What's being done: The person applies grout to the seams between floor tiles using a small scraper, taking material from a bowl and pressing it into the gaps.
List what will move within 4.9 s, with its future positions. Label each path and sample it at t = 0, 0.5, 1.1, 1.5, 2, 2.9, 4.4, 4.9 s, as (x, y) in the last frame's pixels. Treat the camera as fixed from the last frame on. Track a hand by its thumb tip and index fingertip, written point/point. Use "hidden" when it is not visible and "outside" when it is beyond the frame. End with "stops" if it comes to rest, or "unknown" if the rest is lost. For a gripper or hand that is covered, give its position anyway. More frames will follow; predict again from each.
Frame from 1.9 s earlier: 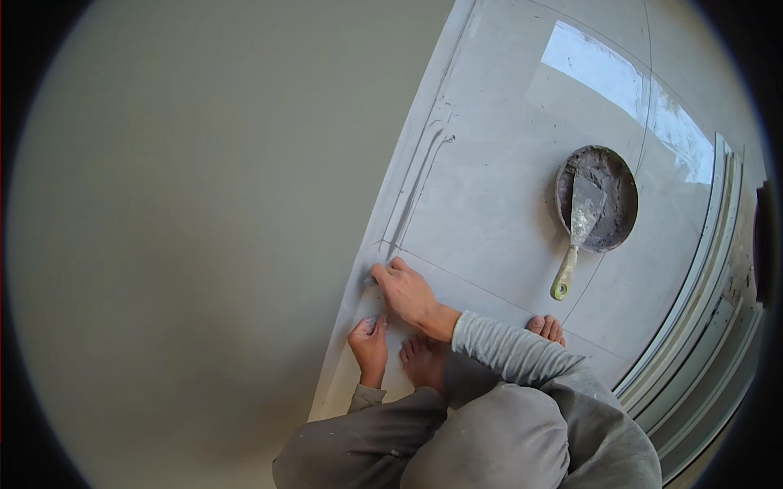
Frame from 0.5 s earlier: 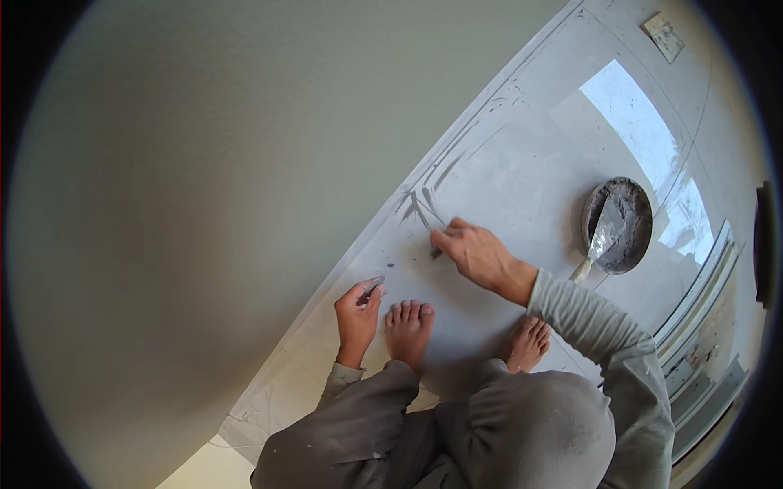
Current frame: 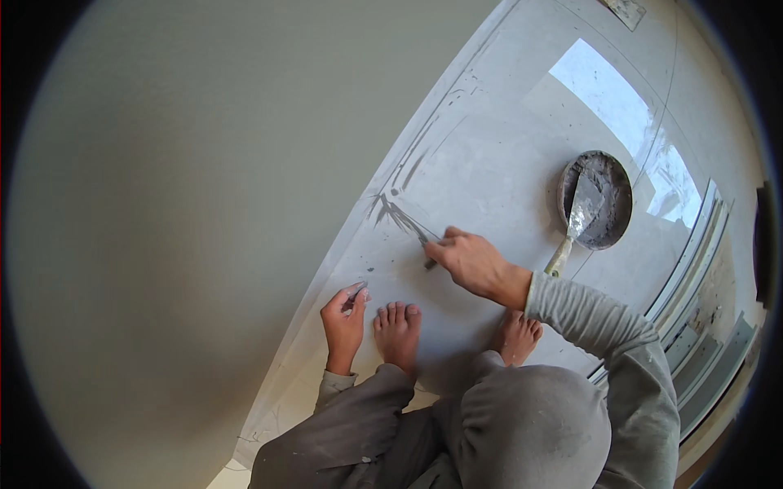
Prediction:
round bowl of grey grout: (596, 200) (596, 200) (596, 200) (596, 200) (599, 201) (523, 178) stops
green-handled putty knife: (576, 224) (576, 224) (576, 224) (576, 224) (565, 218) (472, 195) (480, 194) (481, 198)
small dark rubber scraper: (432, 259) (447, 249) (475, 267) (488, 307) (526, 314) (613, 239) (505, 199) (626, 252)
small thin grey blade: (354, 296) (369, 271) (401, 234) (536, 161) (540, 155) (437, 190) (442, 207) (410, 217)
left hand: (364, 290)/(363, 283) (367, 270)/(375, 267) (404, 234)/(409, 223) (546, 189)/(536, 158) (549, 180)/(537, 152) (445, 193)/(437, 183) (461, 228)/(439, 200) (432, 245)/(414, 214)
right hand: (439, 253)/(433, 246) (456, 271)/(447, 256) (478, 291)/(474, 275) (498, 318)/(493, 305) (528, 334)/(526, 318) (618, 262)/(611, 248) (521, 210)/(512, 201) (629, 254)/(626, 245)

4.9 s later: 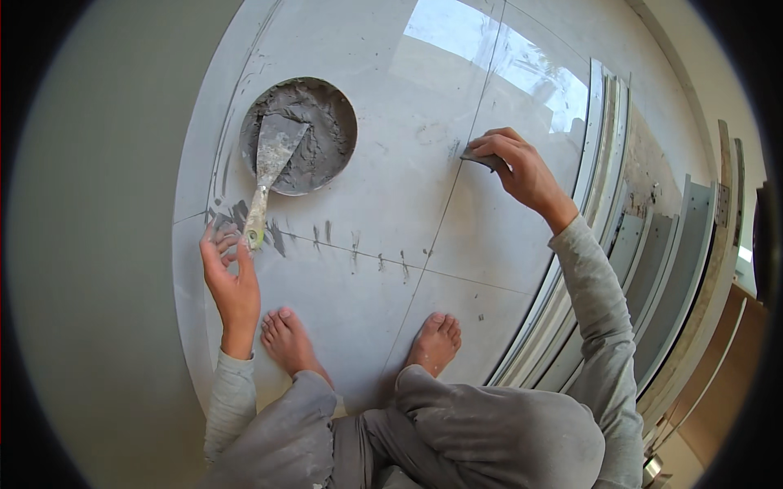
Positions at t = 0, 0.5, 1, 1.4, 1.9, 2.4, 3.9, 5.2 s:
small dark rubber scraper: (482, 159) (464, 192) (469, 142) (471, 117) (423, 275) (435, 222) (463, 157) (412, 277)
small thin grey blade: (214, 224) (222, 279) (238, 277) (254, 281) (247, 283) (253, 277) (261, 273) (266, 274)
left hand: (244, 241)/(220, 220) (238, 289)/(222, 270) (235, 289)/(239, 274) (255, 283)/(252, 273) (252, 283)/(252, 278) (257, 280)/(257, 274) (262, 281)/(262, 271) (268, 280)/(267, 270)
right hand: (488, 159)/(476, 151) (479, 190)/(465, 184) (489, 150)/(473, 148) (489, 128)/(477, 117) (443, 277)/(428, 265) (454, 236)/(440, 226) (488, 165)/(468, 158) (422, 295)/(408, 274)

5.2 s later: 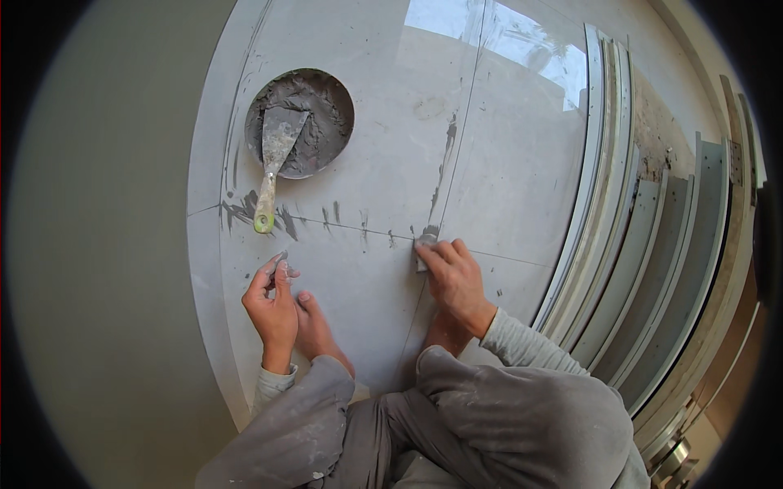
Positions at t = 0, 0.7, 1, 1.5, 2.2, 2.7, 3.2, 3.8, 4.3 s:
small dark rubber scraper: (425, 253) (393, 251) (383, 254) (368, 256) (348, 239) (314, 224) (299, 226) (437, 257) (361, 241)
small thin grey blade: (280, 259) (271, 264) (265, 265) (265, 275) stops
left hand: (282, 264)/(282, 255) (274, 271)/(275, 262) (263, 274)/(269, 261) (265, 281)/(266, 271) stops
right hand: (436, 272)/(421, 250) (402, 265)/(388, 244) (397, 264)/(378, 247) (379, 258)/(362, 244) (361, 240)/(346, 231) (326, 238)/(316, 229) (312, 232)/(313, 230) (440, 265)/(441, 262) (371, 254)/(370, 247)

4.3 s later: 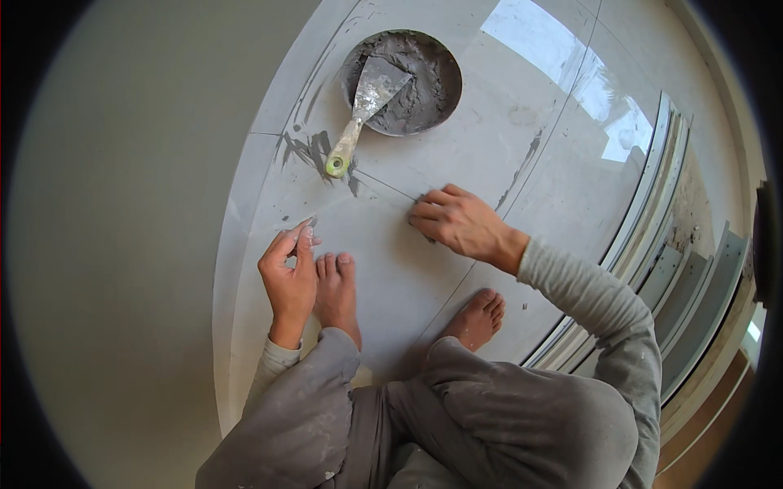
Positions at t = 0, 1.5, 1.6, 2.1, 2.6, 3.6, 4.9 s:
small dark rubber scraper: (422, 218) (481, 257) (472, 271) (471, 228) (489, 277) (574, 253) (629, 103)
small thin grey blade: (310, 224) (327, 210) (326, 212) (331, 212) (374, 219) outside hidden
left hand: (306, 232)/(310, 221) (321, 219)/(325, 210) (320, 219)/(324, 210) (329, 218)/(332, 209) (369, 227)/(372, 215) outside outside
right hand: (428, 233)/(429, 227) (496, 267)/(488, 247) (491, 272)/(481, 253) (489, 239)/(479, 222) (494, 291)/(492, 270) (569, 252)/(574, 244) (625, 107)/(644, 110)

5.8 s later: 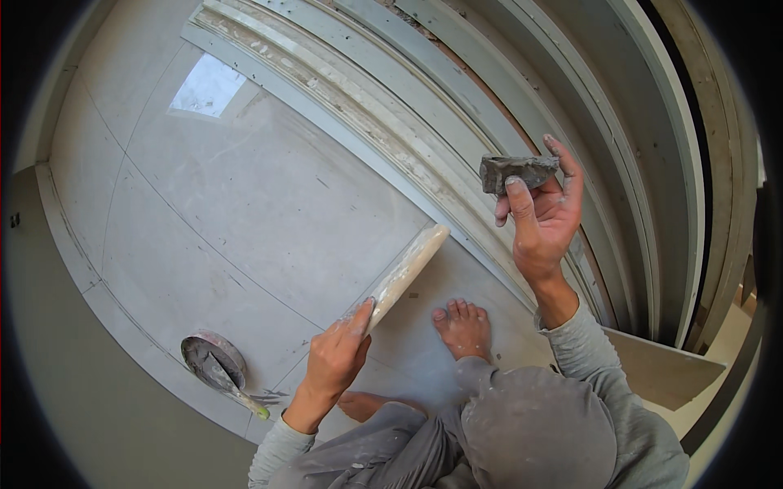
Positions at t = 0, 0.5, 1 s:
small dark rubber scraper: (517, 174) (517, 174) (484, 181)
wide wooden-backed scraper: (401, 279) (400, 278) (341, 334)
left hand: (364, 331)/(368, 298) (377, 332)/(387, 301) (323, 385)/(328, 354)
right hand: (512, 181)/(544, 137) (511, 180)/(538, 137) (478, 191)/(504, 143)

